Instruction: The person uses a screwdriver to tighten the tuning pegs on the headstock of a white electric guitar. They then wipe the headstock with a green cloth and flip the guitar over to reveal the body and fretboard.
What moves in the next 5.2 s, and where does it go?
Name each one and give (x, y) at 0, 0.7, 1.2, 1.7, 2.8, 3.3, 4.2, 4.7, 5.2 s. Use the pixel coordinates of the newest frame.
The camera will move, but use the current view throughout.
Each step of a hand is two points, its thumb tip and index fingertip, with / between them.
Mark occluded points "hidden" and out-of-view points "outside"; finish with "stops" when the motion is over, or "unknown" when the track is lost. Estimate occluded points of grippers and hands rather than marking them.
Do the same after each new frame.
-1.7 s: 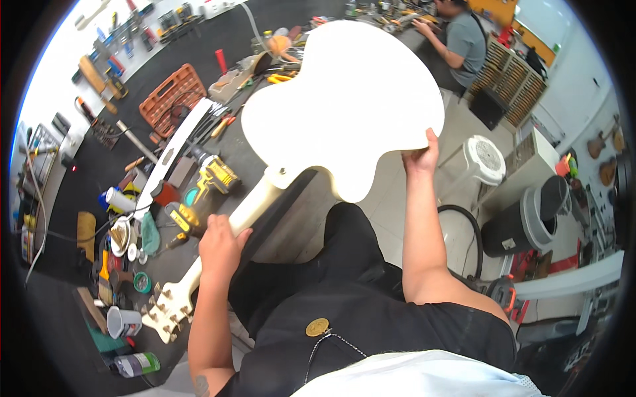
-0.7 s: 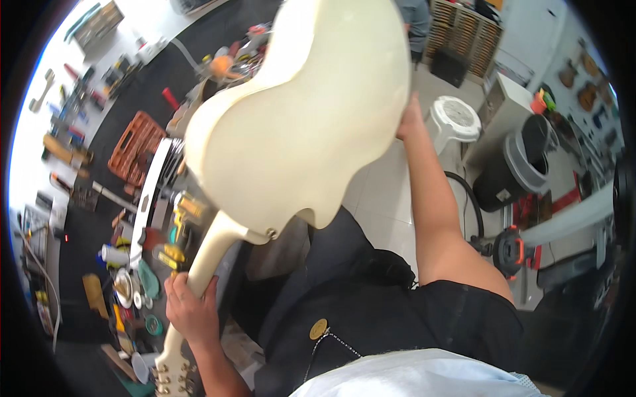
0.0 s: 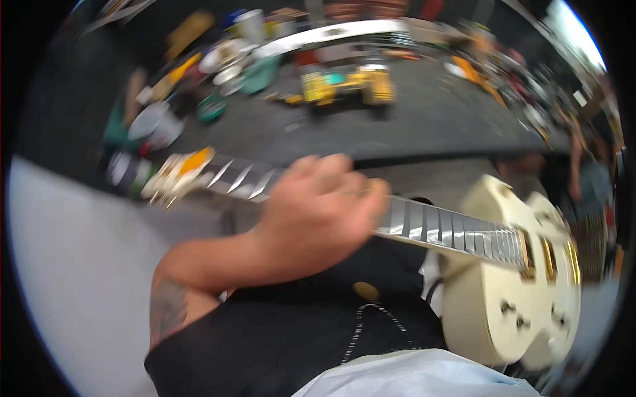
white hollow-body electric guitar: (507, 258) (462, 204) (442, 166) (447, 157) (471, 144) (455, 136) stops
left hand: (350, 208)/(361, 193) (309, 181)/(326, 160) (302, 167)/(313, 145) (315, 157)/(331, 124) (262, 139)/(260, 119) (227, 162)/(229, 153) (294, 205)/(296, 191) (329, 193)/(335, 183) (314, 186)/(317, 173)
right hand: (503, 197)/(507, 176) (539, 232)/(535, 216) (533, 201)/(527, 185) (535, 196)/(528, 182) (547, 209)/(536, 200) (577, 182)/(578, 178) (461, 62)/(466, 61) (473, 83)/(479, 73) (457, 53)/(461, 55)

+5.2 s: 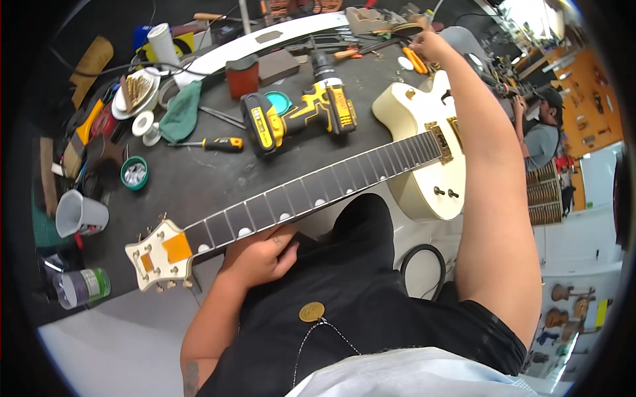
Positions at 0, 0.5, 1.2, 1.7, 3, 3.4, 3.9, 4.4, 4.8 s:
small metal tuner washer: hidden hidden hidden (279, 210) (164, 233) stops
small metal tuner washer: hidden hidden hidden hidden hidden hidden hidden (305, 215) (240, 245)
left hand: (294, 247)/(294, 231) (302, 253)/(301, 235) (301, 254)/(302, 240) (269, 217)/(270, 207) (157, 235)/(159, 229) (157, 234)/(157, 225) (133, 243)/(128, 227) (308, 227)/(309, 203) (235, 247)/(235, 232)
right hand: (410, 46)/(415, 48) (396, 63)/(401, 60) (383, 45)/(391, 46) (289, 228)/(298, 213) (417, 83)/(416, 78) (418, 84)/(418, 78) (419, 74)/(420, 67) (313, 215)/(315, 213) (310, 223)/(303, 224)

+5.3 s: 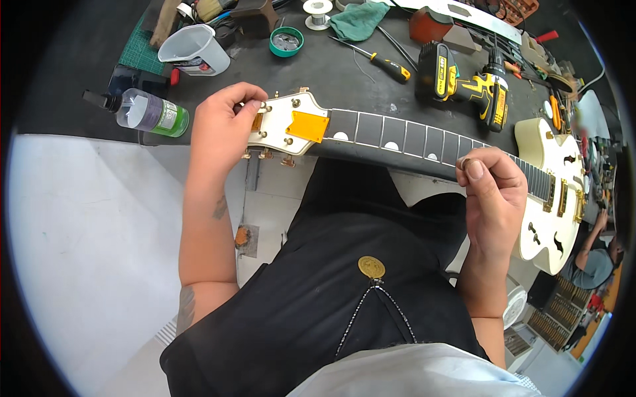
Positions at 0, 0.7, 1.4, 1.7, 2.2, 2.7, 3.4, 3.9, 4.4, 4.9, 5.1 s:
small metal tuner washer: (462, 164) (434, 158) (373, 157) (306, 128) (244, 106) (249, 104) hidden hidden hidden hidden hidden
small metal tuner washer: hidden hidden hidden hidden hidden hidden hidden hidden (545, 71) (444, 184) (399, 170)
left hand: (255, 104)/(260, 101) (263, 115)/(265, 100) (363, 159)/(368, 150) (289, 115)/(293, 112) (240, 108)/(242, 105) (243, 110)/(245, 102) (263, 124)/(266, 111) (384, 172)/(404, 155) (391, 137)/(399, 128) (434, 188)/(439, 169) (347, 107)/(357, 100)
right hand: (473, 166)/(465, 161) (442, 163)/(439, 158) (381, 155)/(373, 161) (389, 159)/(383, 155) (435, 193)/(417, 182) (427, 186)/(409, 173) (549, 119)/(551, 115) (533, 118)/(537, 114) (547, 72)/(552, 76) (472, 211)/(476, 190) (550, 80)/(552, 79)

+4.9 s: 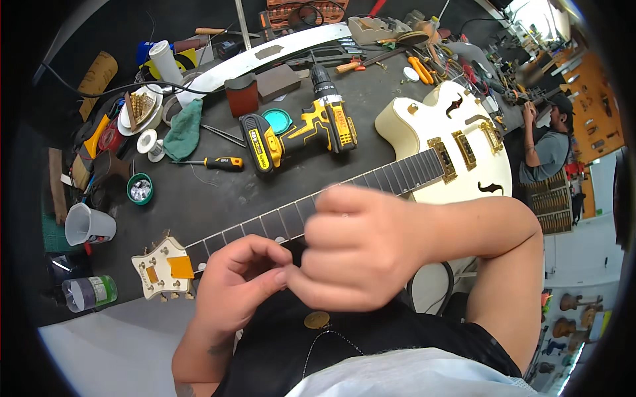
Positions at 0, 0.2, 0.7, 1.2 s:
small metal tuner washer: (288, 270) (250, 276) (187, 282) (154, 283)
left hand: (287, 273)/(285, 253) (180, 258)/(182, 251) (119, 288)/(119, 281) (150, 285)/(149, 274)
right hand: (328, 276)/(311, 266) (387, 52)/(389, 49) (401, 82)/(403, 80) (409, 84)/(408, 78)

